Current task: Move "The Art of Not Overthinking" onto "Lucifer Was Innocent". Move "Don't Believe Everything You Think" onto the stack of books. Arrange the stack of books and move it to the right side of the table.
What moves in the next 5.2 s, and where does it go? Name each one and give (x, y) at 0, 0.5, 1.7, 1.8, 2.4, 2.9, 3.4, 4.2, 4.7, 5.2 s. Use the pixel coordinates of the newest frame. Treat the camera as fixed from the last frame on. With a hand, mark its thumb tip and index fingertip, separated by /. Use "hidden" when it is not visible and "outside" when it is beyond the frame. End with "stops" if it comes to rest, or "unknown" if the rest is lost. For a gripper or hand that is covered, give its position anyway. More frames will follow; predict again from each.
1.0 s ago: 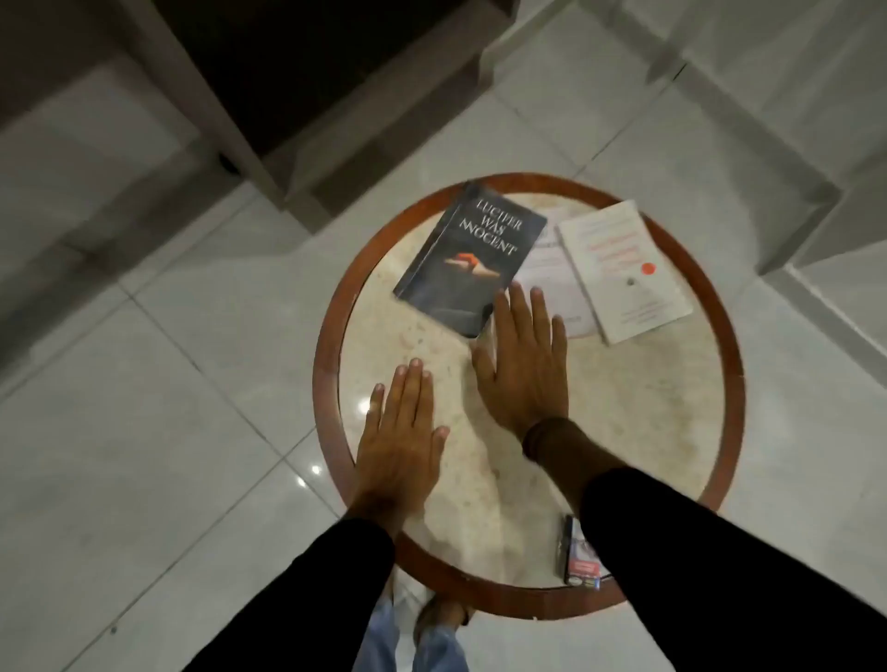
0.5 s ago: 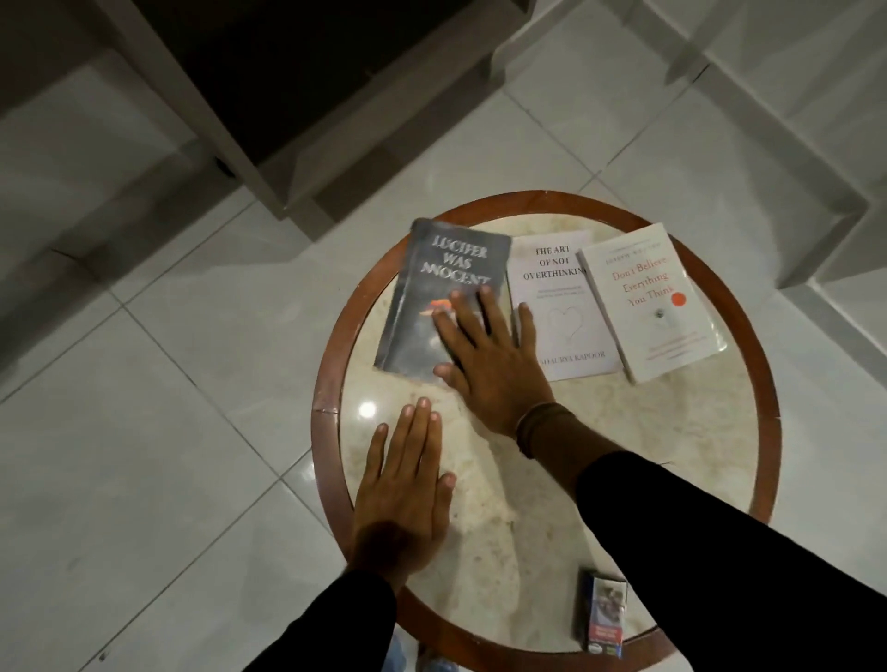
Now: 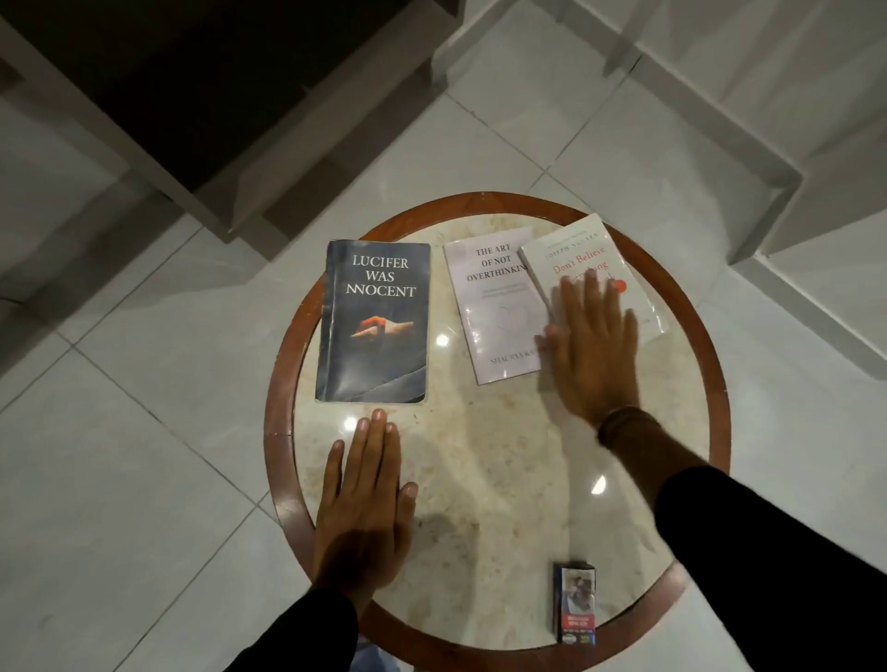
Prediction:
dark book "Lucifer Was Innocent": (374, 321) (374, 321) (374, 321) (374, 321) (374, 321) (374, 321) (374, 321) (374, 321) (379, 322) (386, 305)
pale lilac book "The Art of Not Overthinking": (499, 305) (499, 305) (401, 301) (371, 316) (369, 319) (369, 319) (369, 319) hidden hidden (397, 320)
white book "Don't Believe Everything You Think": (592, 287) (630, 313) (616, 318) (616, 318) (633, 314) (629, 321) (512, 318) (349, 313) (364, 314) (369, 324)
left hand: (401, 482)/(384, 427) (403, 480)/(388, 427) (405, 478)/(389, 425) (405, 477)/(389, 426) (402, 480)/(384, 425) (402, 479)/(383, 424) (406, 480)/(387, 426) (345, 394)/(329, 370) (357, 325)/(325, 301) (335, 334)/(320, 286)
right hand: (553, 323)/(573, 281) (591, 340)/(625, 312) (438, 336)/(436, 326) (410, 343)/(414, 335) (623, 346)/(675, 338) (612, 358)/(628, 338) (554, 362)/(545, 347) (401, 319)/(439, 313) (392, 327)/(430, 304) (403, 344)/(449, 297)

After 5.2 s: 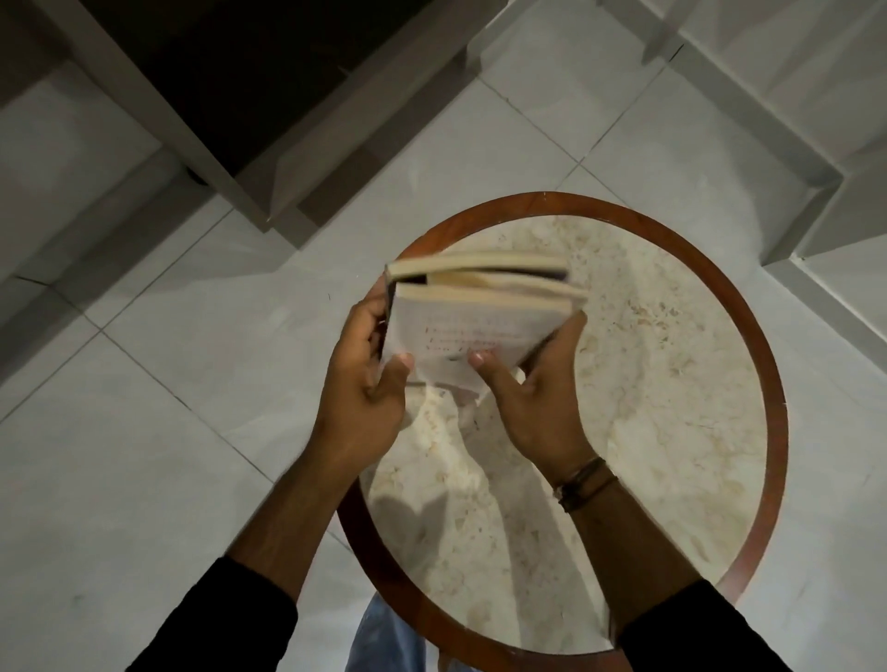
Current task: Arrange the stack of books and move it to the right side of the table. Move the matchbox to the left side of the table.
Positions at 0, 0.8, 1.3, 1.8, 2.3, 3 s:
dark book "Lucifer Was Innocent": (471, 316) (536, 334) (727, 423) (742, 429) (699, 415) (699, 415)
pale lilac book "The Art of Not Overthinking": (478, 330) (527, 351) hidden hidden hidden hidden
white book "Don't Believe Everything You Think": (474, 342) (537, 366) (747, 439) (757, 440) (709, 427) (709, 427)
small printed matchbox: (629, 612) (629, 612) (629, 612) (629, 612) (596, 597) (476, 370)
left hand: (417, 344)/(399, 292) (493, 378)/(467, 321) (668, 444)/(651, 396) (672, 443)/(637, 376) (401, 447)/(377, 394) (400, 442)/(387, 390)
right hand: (479, 354)/(528, 307) (528, 397)/(552, 358) (712, 456)/(727, 432) (727, 456)/(772, 449) (570, 627)/(619, 597) (449, 391)/(488, 364)

